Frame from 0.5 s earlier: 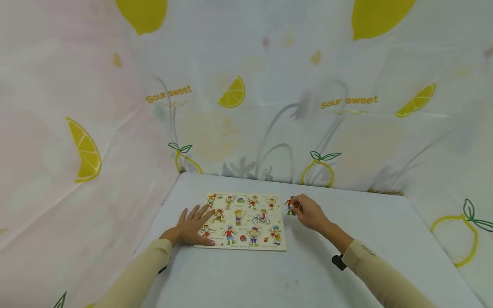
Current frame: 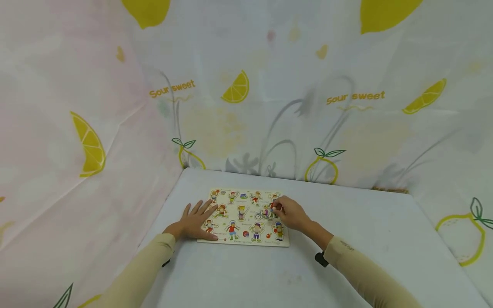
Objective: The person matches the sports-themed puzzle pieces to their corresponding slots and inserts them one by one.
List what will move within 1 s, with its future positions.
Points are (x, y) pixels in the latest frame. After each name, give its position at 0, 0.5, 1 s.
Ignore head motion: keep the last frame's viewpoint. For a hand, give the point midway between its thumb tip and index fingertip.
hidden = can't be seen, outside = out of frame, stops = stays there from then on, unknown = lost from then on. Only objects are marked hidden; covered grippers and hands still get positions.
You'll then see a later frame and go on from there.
skating boy puzzle piece: (272, 210) (234, 229) (232, 232)
right hand: (267, 211) (230, 230) (226, 234)

